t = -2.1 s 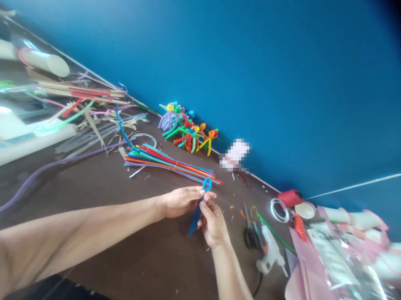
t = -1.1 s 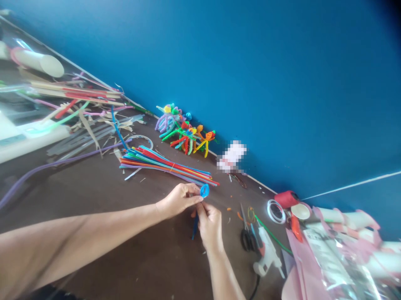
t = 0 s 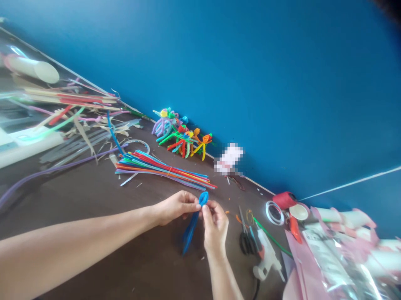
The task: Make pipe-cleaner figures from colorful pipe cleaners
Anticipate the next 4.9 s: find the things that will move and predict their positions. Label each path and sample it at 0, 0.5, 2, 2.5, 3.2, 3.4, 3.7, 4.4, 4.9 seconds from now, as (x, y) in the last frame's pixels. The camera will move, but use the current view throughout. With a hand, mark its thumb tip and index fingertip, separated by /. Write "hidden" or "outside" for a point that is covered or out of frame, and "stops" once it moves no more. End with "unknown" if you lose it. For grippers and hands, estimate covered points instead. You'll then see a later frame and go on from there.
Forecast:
left hand: (204, 206)/(200, 214) (204, 208)/(201, 217) (204, 212)/(200, 220) (204, 211)/(202, 222) (205, 211)/(202, 217) (206, 210)/(202, 215) (205, 209)/(201, 213) (203, 213)/(199, 220) (207, 214)/(201, 221)
right hand: (206, 206)/(203, 205) (206, 206)/(203, 209) (207, 208)/(204, 207) (207, 208)/(205, 210) (213, 210)/(212, 199) (212, 209)/(210, 199) (210, 206)/(208, 199) (210, 205)/(207, 202) (210, 206)/(207, 204)

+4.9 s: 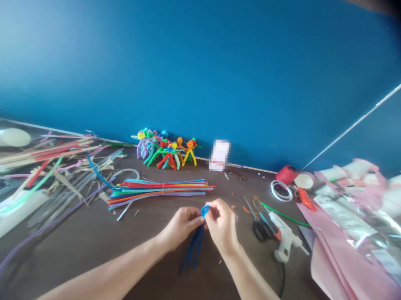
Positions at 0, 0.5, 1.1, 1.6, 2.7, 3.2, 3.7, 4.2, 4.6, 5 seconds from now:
blue pipe-cleaner figure: (199, 230) (197, 222) (198, 221) (199, 225) (198, 224) (197, 228) (197, 231) (193, 222) (198, 231) (198, 234)
left hand: (207, 217)/(205, 226) (202, 207)/(200, 213) (202, 209)/(201, 216) (203, 214)/(200, 217) (198, 212)/(199, 213) (198, 211)/(199, 215) (198, 214)/(199, 216) (196, 210)/(195, 212) (205, 216)/(205, 223) (204, 215)/(204, 223)
right hand: (209, 209)/(206, 207) (206, 208)/(204, 210) (205, 209)/(206, 207) (202, 211)/(205, 213) (203, 210)/(203, 212) (195, 217)/(193, 225) (194, 219)/(190, 227) (202, 212)/(200, 214) (210, 209)/(204, 203) (210, 209)/(203, 205)

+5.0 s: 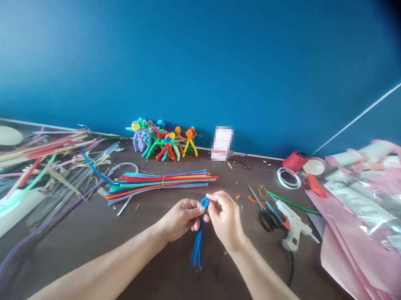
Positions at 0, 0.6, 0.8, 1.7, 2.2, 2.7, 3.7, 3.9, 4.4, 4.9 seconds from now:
blue pipe-cleaner figure: (200, 227) (199, 228) (199, 229) (198, 226) (199, 223) (199, 221) (198, 219) (199, 219) (198, 221) (194, 209)
left hand: (206, 208)/(207, 216) (205, 208)/(206, 216) (205, 207)/(206, 214) (204, 207)/(205, 214) (204, 206)/(204, 214) (206, 204)/(204, 211) (204, 202)/(204, 207) (204, 203)/(205, 209) (203, 205)/(204, 216) (193, 192)/(196, 194)
right hand: (213, 202)/(205, 198) (212, 202)/(206, 196) (212, 201)/(205, 196) (210, 201)/(204, 196) (207, 201)/(206, 198) (209, 203)/(209, 203) (205, 203)/(208, 196) (206, 202)/(207, 198) (205, 201)/(205, 201) (195, 207)/(192, 216)

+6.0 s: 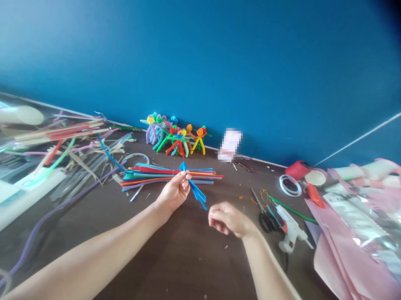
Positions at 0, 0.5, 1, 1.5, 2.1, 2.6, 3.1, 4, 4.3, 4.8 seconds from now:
blue pipe-cleaner figure: (193, 185) (195, 188) (197, 188) (198, 192) (201, 197) (201, 199) stops
black-handled scissors: (263, 212) (263, 212) (257, 212) (246, 216) (215, 233) (209, 226) stops
left hand: (186, 173)/(187, 173) (192, 175)/(191, 177) (194, 175)/(191, 180) (198, 177)/(195, 184) (205, 183)/(202, 189) (206, 184)/(204, 191) stops
right hand: (209, 214)/(211, 226) (260, 208)/(259, 208) (265, 224)/(267, 225) (254, 228)/(257, 229) (230, 243)/(235, 240) (222, 234)/(226, 231) (223, 234)/(227, 227) (221, 236)/(227, 227) stops

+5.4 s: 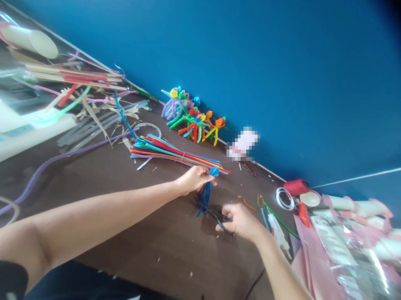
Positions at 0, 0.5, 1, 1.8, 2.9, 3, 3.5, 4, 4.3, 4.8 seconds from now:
blue pipe-cleaner figure: (207, 189) (208, 186) (207, 186) (208, 181) (203, 176) (203, 172) (201, 174) (206, 189) (210, 197) (212, 202)
black-handled scissors: (216, 218) (214, 217) (213, 216) (248, 214) stops
short blue pipe-cleaner piece: hidden (195, 210) (195, 210) hidden (158, 204) (161, 202) (195, 191) (225, 180) hidden hidden
left hand: (216, 177)/(211, 182) (215, 176)/(211, 181) (215, 176)/(211, 180) (212, 169)/(208, 174) (207, 164)/(206, 167) (205, 161)/(205, 164) (205, 162)/(205, 165) (215, 179)/(216, 183) (219, 190)/(217, 194) (221, 195)/(216, 198)
right hand: (217, 229)/(228, 223) (214, 228)/(223, 221) (214, 226)/(223, 220) (250, 223)/(256, 223) (164, 216)/(159, 215) (166, 214)/(159, 207) (174, 223)/(167, 224) (226, 183)/(223, 185) (224, 186)/(220, 189) (226, 189)/(222, 183)

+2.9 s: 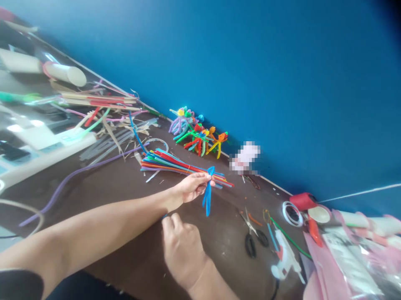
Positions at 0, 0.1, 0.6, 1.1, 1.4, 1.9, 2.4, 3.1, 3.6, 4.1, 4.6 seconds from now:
blue pipe-cleaner figure: (209, 188) (208, 184) (207, 186) (212, 201) (216, 209) (218, 215) (217, 211) (216, 208) (216, 207) (216, 207) (217, 210)
short blue pipe-cleaner piece: (165, 216) (168, 215) (201, 203) (230, 193) hidden hidden hidden hidden hidden hidden hidden
left hand: (212, 176)/(212, 179) (210, 174)/(210, 176) (210, 175)/(210, 177) (220, 191)/(221, 195) (224, 202)/(223, 207) (227, 207)/(222, 211) (226, 204)/(222, 203) (224, 201)/(219, 199) (224, 201)/(217, 199) (225, 201)/(216, 200) (212, 213)/(215, 220)
right hand: (171, 229)/(166, 227) (173, 226)/(166, 219) (181, 236)/(174, 237) (231, 196)/(228, 197) (229, 199)/(225, 202) (231, 202)/(227, 195) (229, 203)/(224, 204) (226, 204)/(223, 205) (227, 204)/(225, 207) (227, 208)/(224, 210) (227, 216)/(223, 221)

